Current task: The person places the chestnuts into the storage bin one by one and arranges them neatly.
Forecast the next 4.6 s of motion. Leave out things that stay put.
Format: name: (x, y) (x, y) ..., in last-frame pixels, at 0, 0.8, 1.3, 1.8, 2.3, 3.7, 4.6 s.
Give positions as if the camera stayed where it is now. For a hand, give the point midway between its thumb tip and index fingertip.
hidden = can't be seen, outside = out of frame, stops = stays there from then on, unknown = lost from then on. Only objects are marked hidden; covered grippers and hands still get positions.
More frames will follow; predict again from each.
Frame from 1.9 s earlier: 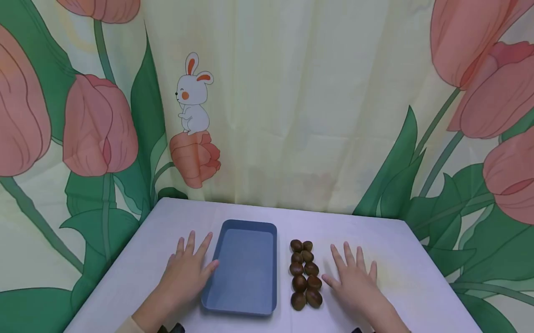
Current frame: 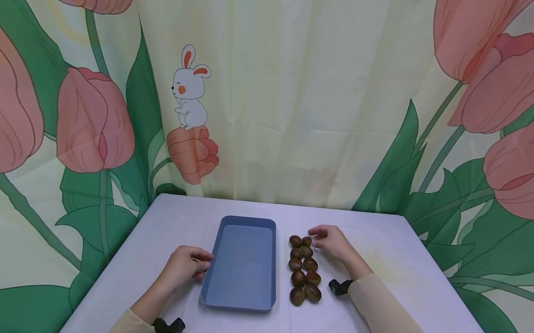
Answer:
small brown chestnut: (306, 241) (306, 241) (307, 237) (294, 229) (272, 224) (232, 225) (233, 231)
right hand: (313, 240) (310, 243) (311, 238) (297, 230) (274, 225) (234, 225) (234, 232)

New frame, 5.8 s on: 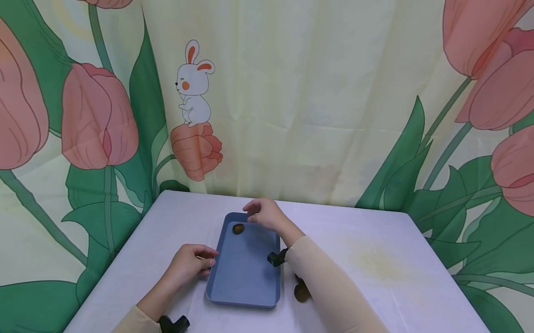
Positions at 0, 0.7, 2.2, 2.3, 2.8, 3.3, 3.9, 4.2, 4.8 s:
brown chestnut: (299, 238) (299, 238) (299, 238) (299, 238) (298, 236) (294, 224) (276, 218) (266, 218) (246, 221)
right hand: (248, 216) (279, 215) (302, 239) (301, 239) (301, 237) (297, 225) (279, 219) (267, 219) (247, 222)

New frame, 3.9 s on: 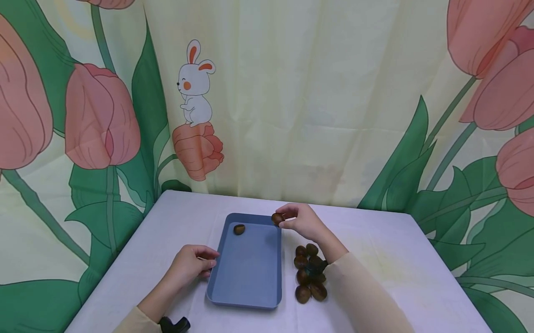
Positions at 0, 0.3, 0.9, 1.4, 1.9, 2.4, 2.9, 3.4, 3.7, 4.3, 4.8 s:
brown chestnut: (277, 218) (267, 219) (247, 221) (237, 234) (236, 239) stops
right hand: (280, 219) (268, 219) (248, 223) (238, 236) (238, 241) (240, 239) (242, 238) (248, 235) (255, 231) (279, 227) (304, 233)

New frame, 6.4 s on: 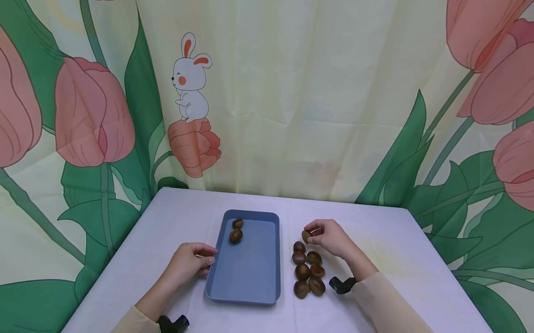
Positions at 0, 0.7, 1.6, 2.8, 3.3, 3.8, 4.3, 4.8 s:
brown chestnut: (307, 237) (277, 230) (234, 240) (233, 251) stops
right hand: (309, 237) (279, 231) (236, 243) (234, 252) (235, 249) (238, 247) (243, 244) (255, 239)

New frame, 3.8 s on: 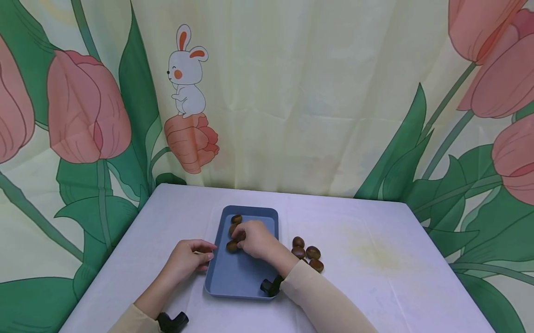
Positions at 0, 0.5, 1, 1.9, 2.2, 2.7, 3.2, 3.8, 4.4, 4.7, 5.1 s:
dark brown chestnut: (298, 242) (298, 242) (298, 242) (298, 242) (298, 242) (298, 242) (298, 242) (300, 241) (301, 236) (296, 233) (277, 233)
right hand: (237, 243) (242, 241) (254, 235) (294, 230) (301, 234) (305, 240) (302, 242) (302, 243) (304, 238) (299, 234) (279, 235)

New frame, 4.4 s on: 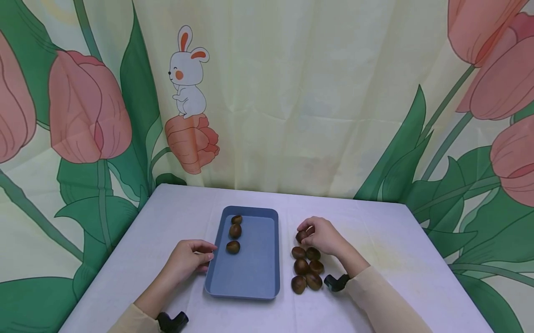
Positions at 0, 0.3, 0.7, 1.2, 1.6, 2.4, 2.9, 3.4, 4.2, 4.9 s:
dark brown chestnut: (301, 237) (297, 233) (277, 233) (250, 238) (234, 246) (230, 258) stops
right hand: (304, 238) (299, 235) (279, 235) (250, 240) (236, 249) (230, 261) (232, 260) (236, 251) (260, 237) (297, 238)

